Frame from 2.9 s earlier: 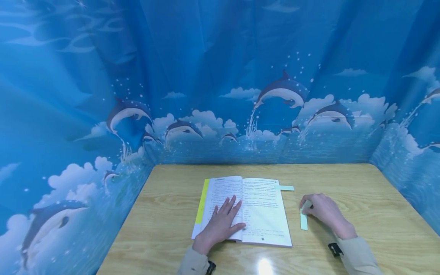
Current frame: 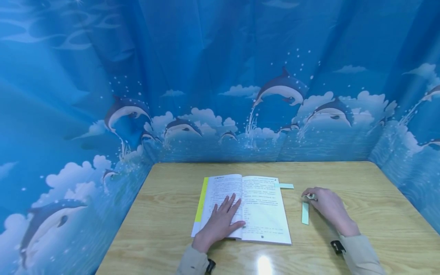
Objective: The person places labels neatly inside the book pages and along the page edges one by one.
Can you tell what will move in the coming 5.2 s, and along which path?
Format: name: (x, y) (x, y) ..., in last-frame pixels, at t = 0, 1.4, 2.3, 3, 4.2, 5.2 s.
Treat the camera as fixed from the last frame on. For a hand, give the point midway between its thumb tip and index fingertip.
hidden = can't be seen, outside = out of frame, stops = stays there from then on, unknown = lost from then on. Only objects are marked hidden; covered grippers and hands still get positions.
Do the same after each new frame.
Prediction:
pale green sticky label: (310, 197) (287, 188) (279, 192) (280, 194) (288, 197) (288, 197)
right hand: (304, 199) (282, 188) (278, 195) (278, 197) (299, 196) (305, 214)

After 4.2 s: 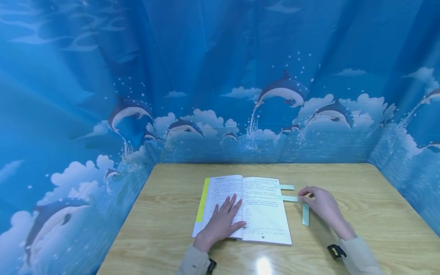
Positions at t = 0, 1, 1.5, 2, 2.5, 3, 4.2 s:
right hand: (299, 197) (305, 215) (307, 210) (307, 208) (309, 207) (308, 211) (311, 202)

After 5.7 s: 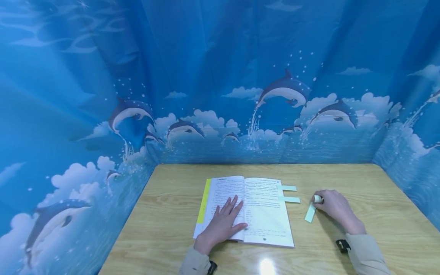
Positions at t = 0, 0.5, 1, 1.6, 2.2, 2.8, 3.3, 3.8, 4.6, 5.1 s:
pale green sticky label: (317, 199) (318, 198) (319, 197) (318, 198) (310, 195) (290, 203) (284, 209) stops
right hand: (314, 205) (314, 204) (314, 201) (312, 200) (302, 195) (284, 205) (282, 211) (283, 212) (282, 212) (286, 211)

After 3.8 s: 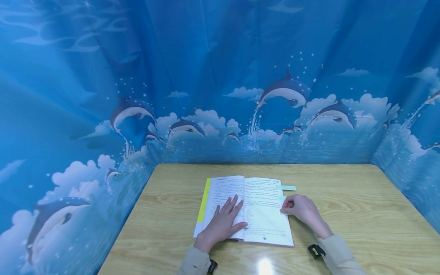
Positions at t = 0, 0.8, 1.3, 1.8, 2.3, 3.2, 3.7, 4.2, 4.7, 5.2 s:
pale green sticky label: (284, 210) (283, 212) (284, 211) (293, 213) stops
right hand: (283, 212) (282, 212) (286, 211) (299, 208) (310, 211) (312, 214) (313, 214) (313, 213) (314, 215) (315, 217)

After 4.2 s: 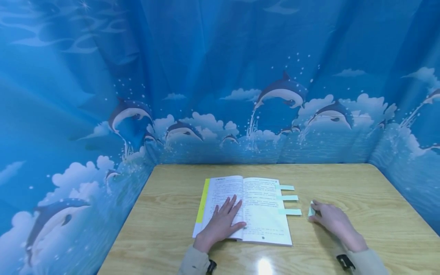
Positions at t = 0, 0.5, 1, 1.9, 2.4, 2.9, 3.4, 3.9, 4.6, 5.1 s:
right hand: (311, 211) (312, 213) (313, 215) (317, 204) (318, 206) (315, 206) (316, 208) (318, 207) stops

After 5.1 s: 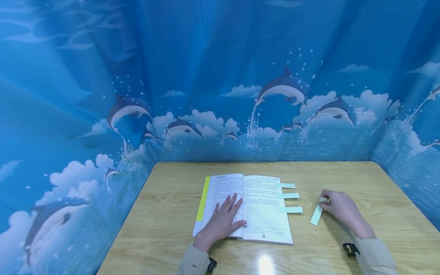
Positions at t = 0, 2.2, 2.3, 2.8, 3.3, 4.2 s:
pale green sticky label: (323, 199) (326, 199) (326, 199) (323, 198) (316, 201) (297, 212)
right hand: (321, 203) (318, 201) (318, 201) (315, 200) (307, 203) (290, 213)

